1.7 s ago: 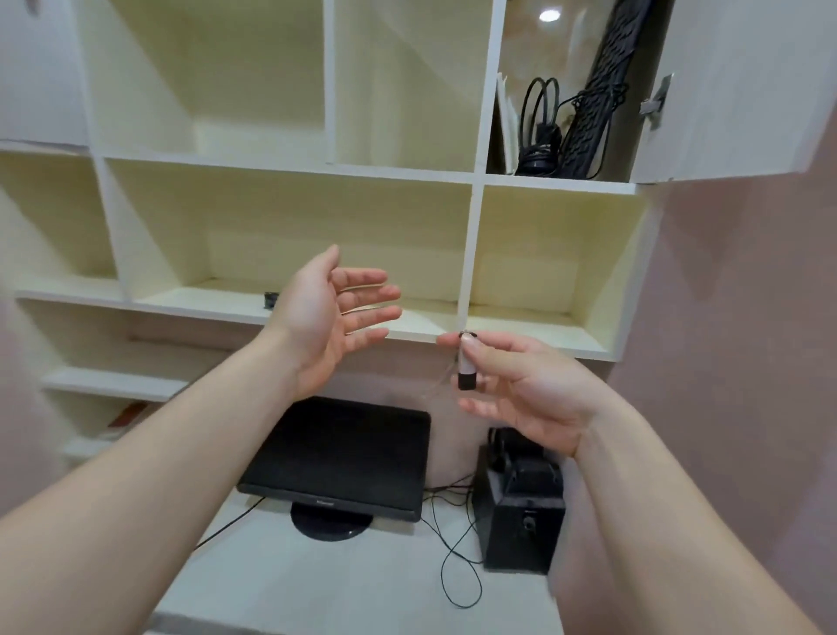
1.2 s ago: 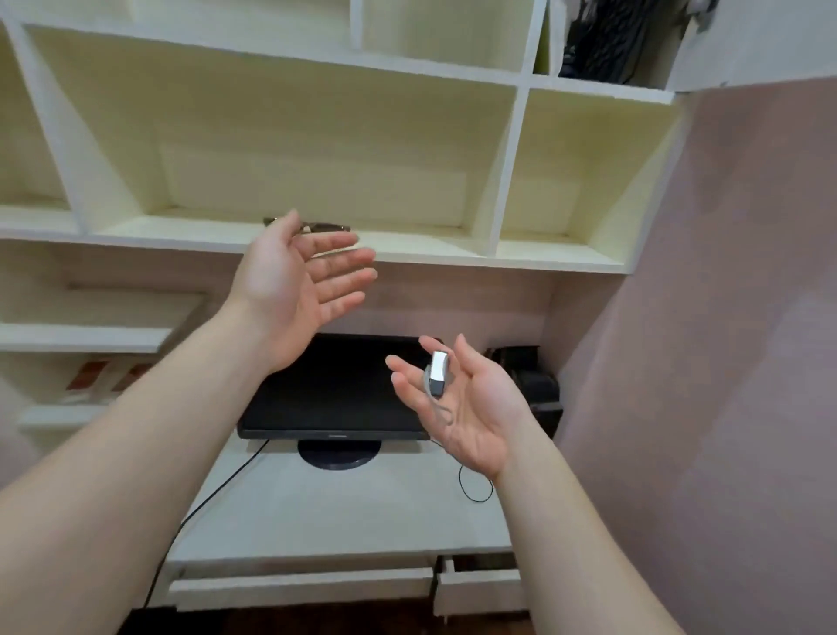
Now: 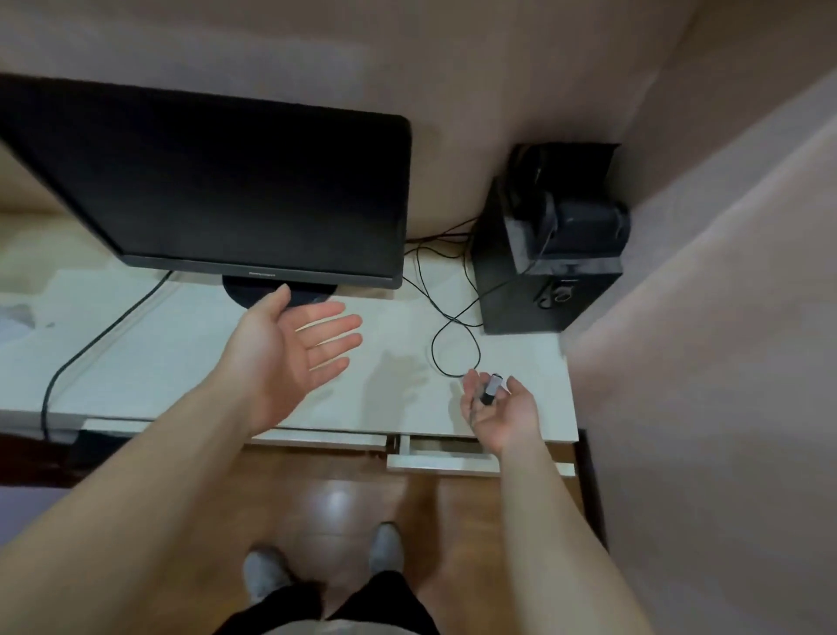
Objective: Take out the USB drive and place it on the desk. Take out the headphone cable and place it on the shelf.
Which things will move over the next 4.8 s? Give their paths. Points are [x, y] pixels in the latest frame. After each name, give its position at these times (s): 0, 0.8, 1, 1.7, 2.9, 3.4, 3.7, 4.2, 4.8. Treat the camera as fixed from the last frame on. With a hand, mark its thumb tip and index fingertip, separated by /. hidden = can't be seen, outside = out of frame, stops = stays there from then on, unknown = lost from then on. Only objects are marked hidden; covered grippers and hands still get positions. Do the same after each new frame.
silver and black USB drive with strap: [492, 389] [527, 358] [516, 354] [519, 360] [500, 410] [500, 410] [500, 410] [500, 410] hidden
left hand: [283, 290]/[338, 310] [363, 290]/[402, 314] [355, 288]/[394, 312] [329, 302]/[371, 322] [354, 319]/[396, 340] [292, 318]/[363, 336] [178, 442]/[277, 435] outside/[125, 462] unknown
right hand: [502, 377]/[480, 375] [518, 353]/[507, 355] [507, 354]/[495, 352] [524, 361]/[510, 359] [541, 360]/[511, 358] [558, 363]/[529, 357] [538, 427]/[499, 412] [604, 461]/[525, 417] unknown

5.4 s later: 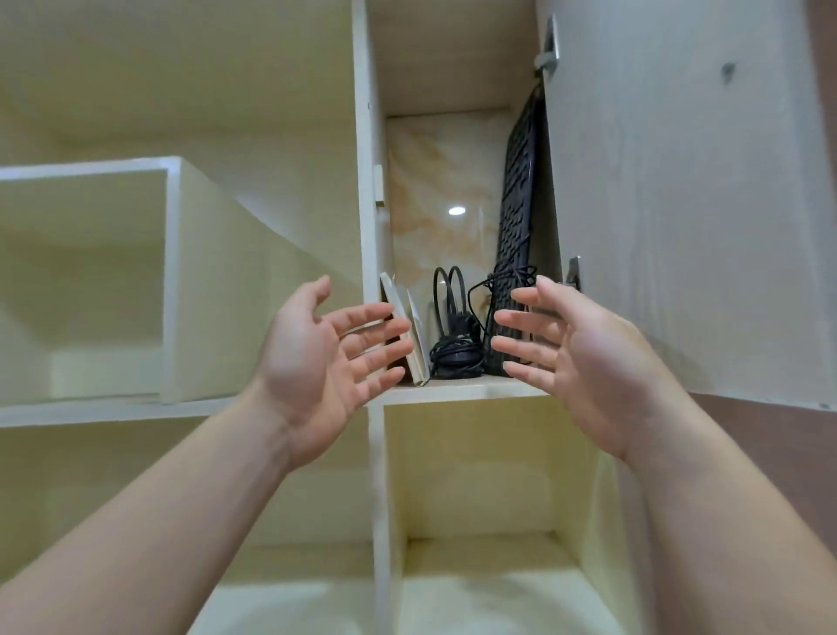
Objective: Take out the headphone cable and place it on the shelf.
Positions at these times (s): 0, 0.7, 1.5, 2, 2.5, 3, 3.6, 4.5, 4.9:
black headphones with wrapped cable: [455, 333] [455, 333] [455, 333] [443, 326] [430, 221] [359, 351] outside hidden outside
left hand: [328, 281]/[390, 312] [295, 222]/[362, 262] [313, 236]/[371, 272] [282, 234]/[342, 273] [250, 238]/[320, 269] [248, 239]/[329, 269] [104, 309]/[72, 417] unknown
right hand: [536, 283]/[509, 298] [466, 197]/[465, 228] [451, 244]/[447, 286] [444, 231]/[445, 262] [480, 67]/[480, 109] [375, 144]/[406, 186] [316, 292]/[269, 393] outside outside

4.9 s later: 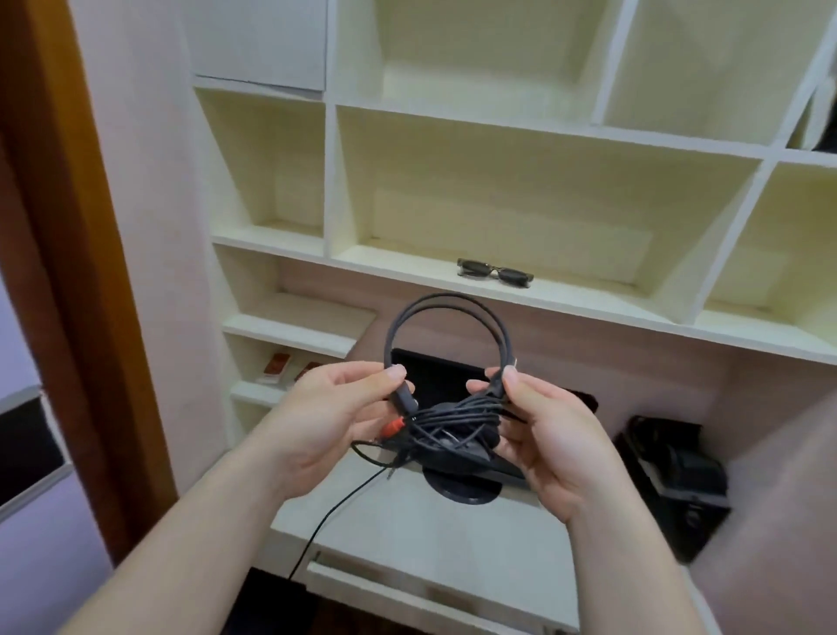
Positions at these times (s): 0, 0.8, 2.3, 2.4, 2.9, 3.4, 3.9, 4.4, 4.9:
black headphones with wrapped cable: [447, 397] [361, 361] [324, 316] [323, 314] [315, 305] stops
left hand: [402, 369]/[412, 389] [333, 334]/[336, 343] [291, 289]/[294, 284] [289, 290]/[293, 286] [273, 296]/[274, 290] [253, 276]/[268, 301] [242, 269]/[261, 287] [268, 286]/[297, 298] [411, 353]/[437, 361]
right hand: [502, 375]/[477, 384] [399, 333]/[384, 339] [408, 309]/[385, 312] [408, 306]/[386, 308] [397, 304]/[375, 307] [382, 306]/[365, 312] [384, 312]/[367, 318] [420, 324]/[398, 329] [596, 392]/[557, 390]

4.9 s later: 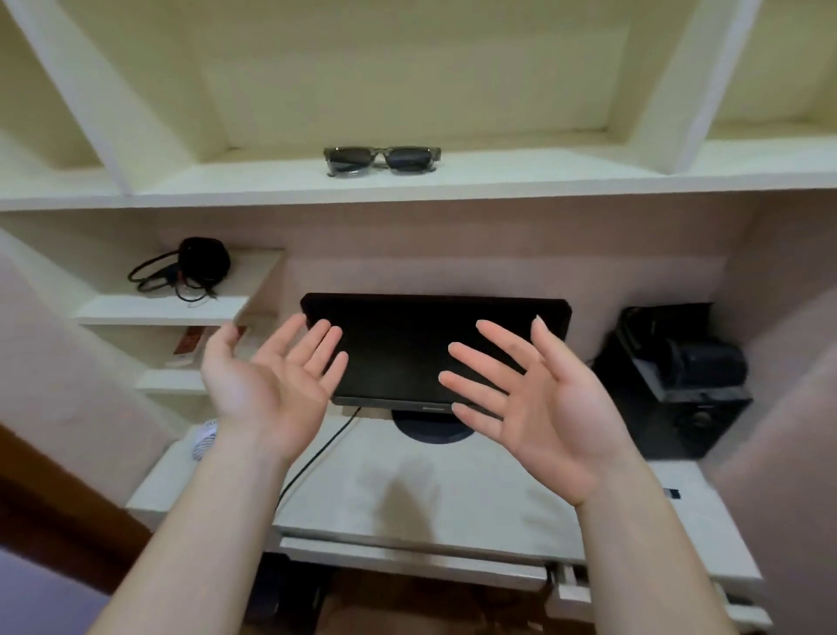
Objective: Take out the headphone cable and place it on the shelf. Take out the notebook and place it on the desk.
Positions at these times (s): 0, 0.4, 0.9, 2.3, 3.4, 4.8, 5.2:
left hand: [246, 320]/[311, 316] [90, 393]/[222, 356] unknown
right hand: [534, 320]/[483, 323] [532, 340]/[457, 338] outside/[409, 615] outside outside outside outside

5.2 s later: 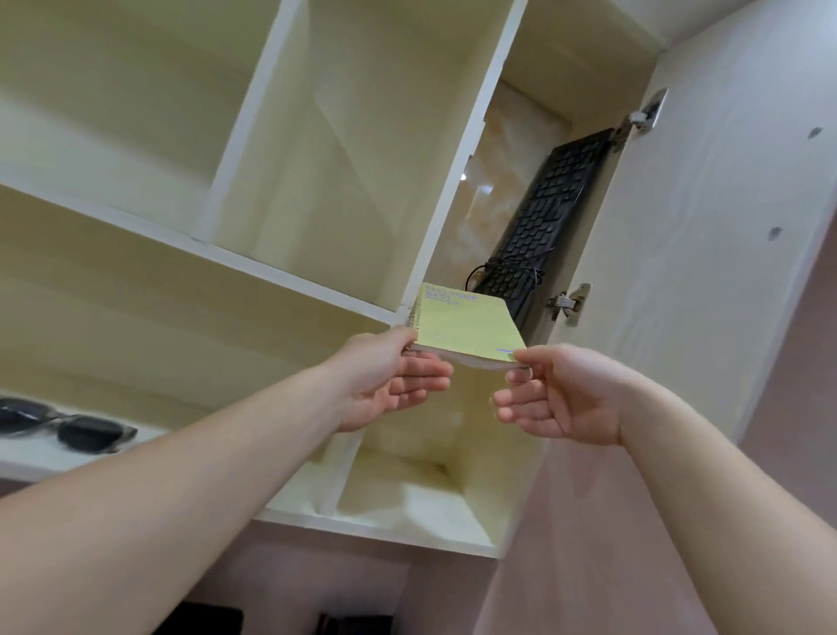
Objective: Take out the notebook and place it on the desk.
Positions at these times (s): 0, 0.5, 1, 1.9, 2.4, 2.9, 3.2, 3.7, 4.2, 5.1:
yellow-green spiral notebook: [466, 325] [475, 344] [486, 384] [454, 444] [378, 566] outside hidden hidden hidden outside
left hand: [414, 334]/[432, 357] [410, 348]/[425, 373] [429, 413]/[437, 453] [406, 417]/[411, 437] outside outside unknown
right hand: [512, 359]/[511, 381] [502, 387]/[500, 422] [500, 448]/[515, 487] [503, 519]/[514, 572] [449, 622]/outside outside outside unknown

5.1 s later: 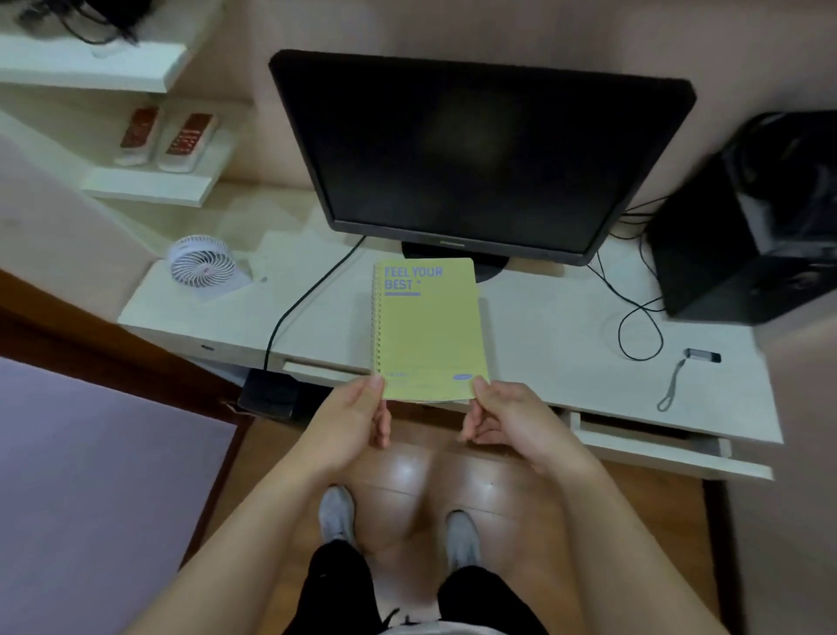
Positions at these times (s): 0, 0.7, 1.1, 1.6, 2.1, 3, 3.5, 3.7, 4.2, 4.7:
yellow-green spiral notebook: [429, 329] [351, 347] [376, 367] [389, 343] [428, 332] [476, 334] [456, 329] stops
left hand: [378, 374]/[382, 415] [305, 376]/[295, 412] [329, 398]/[327, 431] [349, 370]/[348, 400] [388, 357]/[389, 380] [429, 369]/[437, 386] [413, 370]/[419, 393] [407, 367]/[418, 392] [403, 367]/[416, 380] [405, 367]/[418, 382]
right hand: [474, 378]/[474, 413] [377, 398]/[369, 429] [402, 417]/[391, 447] [412, 387]/[407, 412] [452, 376]/[439, 401] [506, 379]/[494, 401] [488, 372]/[481, 400] [482, 372]/[473, 401] [491, 378]/[470, 395] [474, 383]/[460, 402]

